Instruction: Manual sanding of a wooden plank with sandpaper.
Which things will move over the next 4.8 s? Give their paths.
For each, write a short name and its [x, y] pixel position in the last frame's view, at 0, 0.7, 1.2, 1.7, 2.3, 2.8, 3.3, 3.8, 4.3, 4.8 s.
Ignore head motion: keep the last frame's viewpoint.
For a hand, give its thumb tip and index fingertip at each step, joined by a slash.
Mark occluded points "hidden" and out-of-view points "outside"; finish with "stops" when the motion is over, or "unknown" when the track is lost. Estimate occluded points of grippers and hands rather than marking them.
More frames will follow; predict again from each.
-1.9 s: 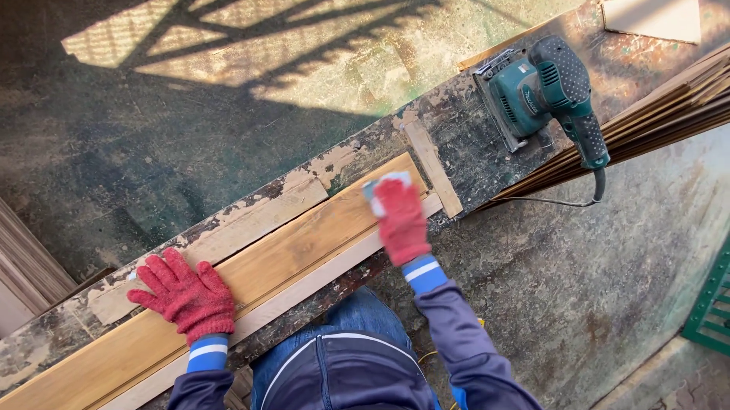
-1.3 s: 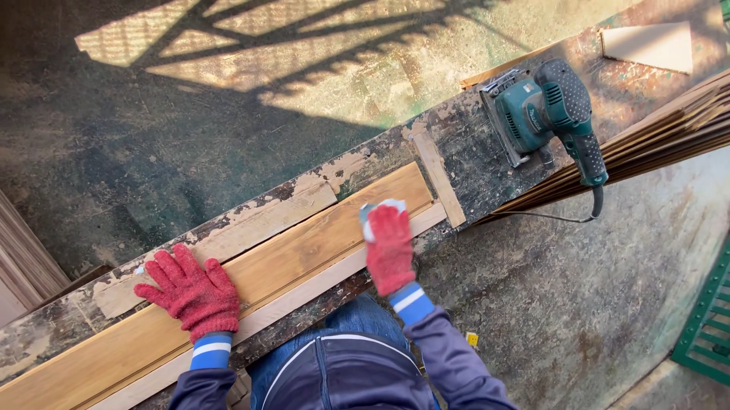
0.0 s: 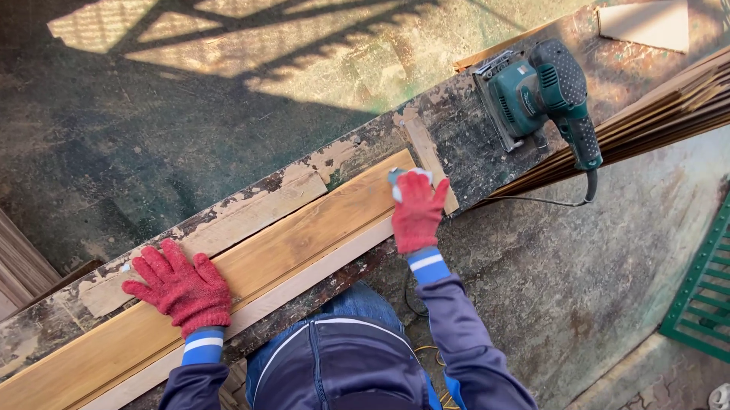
folded blue-grey sandpaper: [407, 183] [366, 189] [311, 213] [332, 204] [308, 241] [335, 235] [414, 176] [411, 169] [415, 191] [328, 230]
right hand: [404, 187]/[403, 175] [354, 206]/[357, 180] [311, 233]/[300, 209] [328, 221]/[318, 200] [317, 263]/[299, 240] [345, 254]/[326, 232] [404, 190]/[407, 168] [403, 188]/[408, 161] [403, 209]/[409, 183] [336, 246]/[319, 227]

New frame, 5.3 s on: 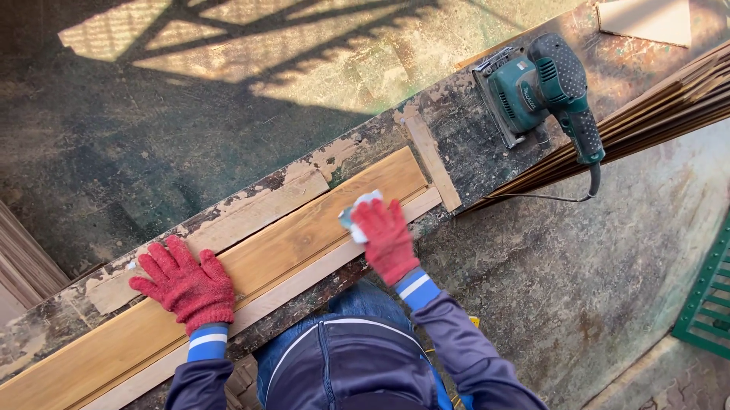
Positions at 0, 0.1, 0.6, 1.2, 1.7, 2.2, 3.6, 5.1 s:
long yellow wooden plank: [157, 321] [157, 323] [158, 324] [157, 324] [156, 323] [156, 327] [172, 317] [160, 335]
folded blue-grey sandpaper: [360, 214] [409, 181] [412, 179] [408, 189] [385, 209] [362, 216] [214, 298] [250, 304]
left hand: [210, 251]/[172, 238] [209, 251]/[171, 238] [210, 254]/[170, 239] [209, 254]/[170, 240] [208, 254]/[169, 239] [208, 255]/[168, 241] outside outside
right hand: [361, 231]/[353, 209] [406, 197]/[407, 175] [411, 195]/[405, 172] [397, 207]/[403, 183] [379, 224]/[381, 200] [354, 230]/[357, 206] [245, 312]/[198, 306] [245, 321]/[241, 303]

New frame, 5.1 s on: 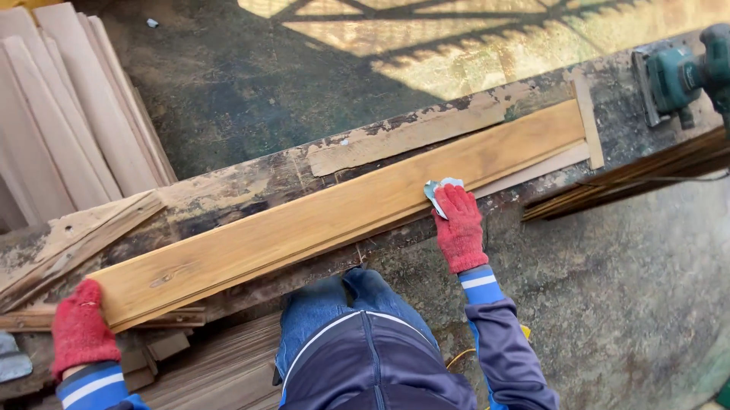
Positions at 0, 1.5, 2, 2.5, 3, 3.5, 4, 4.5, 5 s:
long yellow wooden plank: [342, 214] [328, 246] [292, 257] [276, 260] [278, 263] [281, 263] [286, 252] [314, 244] [339, 231]
folded blue-grey sandpaper: [441, 194] [292, 280] [204, 324] [177, 328] [179, 332] [170, 342] [305, 270] [273, 283] [374, 235]
left hand: [123, 296]/[100, 279] [124, 332]/[113, 338] [144, 317]/[143, 320] [141, 322]/[144, 318] [140, 325]/[143, 318] [144, 324]/[145, 318] [145, 323]/[143, 318] [139, 327]/[134, 326] [262, 221]/[227, 225]
right hand: [430, 210]/[434, 191] [291, 287]/[295, 275] [198, 328]/[212, 316] [176, 334]/[186, 320] [176, 336]/[186, 322] [168, 344]/[179, 334] [304, 273]/[311, 264] [278, 280]/[275, 275] [374, 239]/[380, 228]

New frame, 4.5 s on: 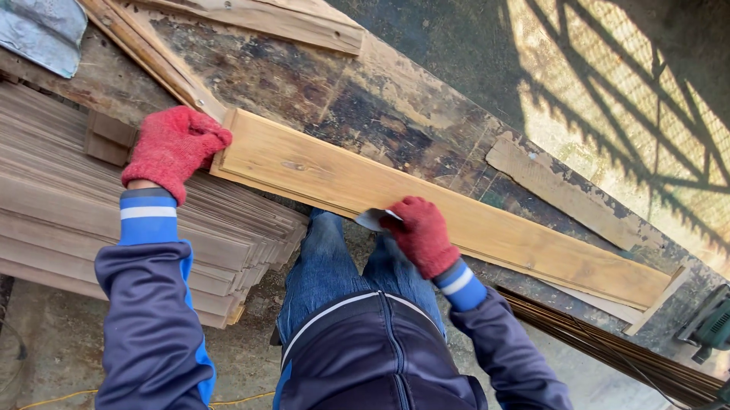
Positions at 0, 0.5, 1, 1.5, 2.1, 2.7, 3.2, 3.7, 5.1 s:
long yellow wooden plank: [439, 221] [458, 226] [466, 224] [463, 223] [458, 220] [452, 220] [482, 228] [491, 226] [518, 241]
folded blue-grey sandpaper: [378, 220] [471, 251] [427, 236] [441, 245] [478, 256] [524, 269] [541, 278] [571, 287] [612, 302]
left hand: [222, 143]/[218, 138] [420, 162]/[384, 133] [424, 163]/[391, 132] [424, 161]/[395, 126] [423, 160]/[400, 124] [427, 162]/[404, 127] [541, 230]/[546, 192] [545, 224]/[526, 188] [546, 237]/[544, 208]
right hand: [383, 222]/[386, 216] [470, 254]/[480, 250] [431, 238]/[440, 233] [453, 250]/[453, 241] [489, 259]/[491, 252] [531, 270]/[533, 267] [546, 278]/[554, 277] [575, 287]/[583, 287] [618, 300]/[622, 300]

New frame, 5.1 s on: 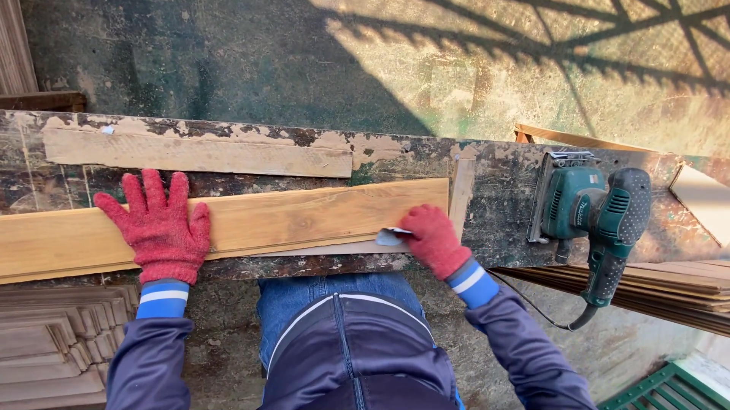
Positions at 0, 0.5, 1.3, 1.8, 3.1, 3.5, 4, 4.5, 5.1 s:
long yellow wooden plank: [103, 237] [101, 237] [77, 250] [166, 224] outside [26, 332] [159, 257] [169, 240] [8, 300]
folded blue-grey sandpaper: [392, 237] [400, 238] [449, 213] [386, 241] [369, 350] [348, 366] [346, 288] [260, 252] [84, 294]
left hand: [205, 206]/[178, 174] [203, 206]/[177, 176] [199, 207]/[166, 183] [211, 255]/[184, 190] outside outside [140, 272]/[160, 255] [165, 264]/[187, 256] outside
right hand: [400, 231]/[403, 230] [412, 237]/[413, 231] [443, 207]/[455, 210] [384, 240]/[390, 240] [371, 354]/[371, 344] [349, 374]/[352, 363] [346, 294]/[343, 278] [258, 256]/[262, 245] [81, 303]/[80, 291]

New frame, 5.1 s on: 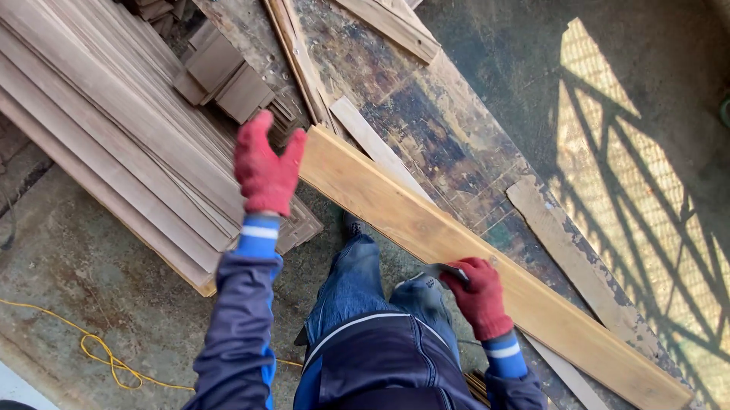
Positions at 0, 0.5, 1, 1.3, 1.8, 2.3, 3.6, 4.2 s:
long yellow wooden plank: [468, 262] [456, 246] [466, 249] [462, 249] [470, 241] [498, 254] [500, 265] [489, 268]
folded blue-grey sandpaper: [447, 272] [335, 201] [323, 188] [310, 179] [337, 190] [408, 242] [476, 289] [492, 304]
left hand: [300, 127]/[272, 113] [316, 140]/[309, 152] [307, 159]/[310, 155] [330, 146]/[317, 154] [316, 135]/[308, 150] [453, 181]/[439, 143] [458, 181]/[448, 141] [454, 182]/[452, 145]
right hand: [438, 274]/[444, 266] [339, 206]/[352, 205] [321, 188]/[339, 191] [317, 184]/[324, 185] [345, 194]/[349, 194] [414, 244]/[419, 246] [489, 297]/[492, 292] [501, 312]/[505, 305]

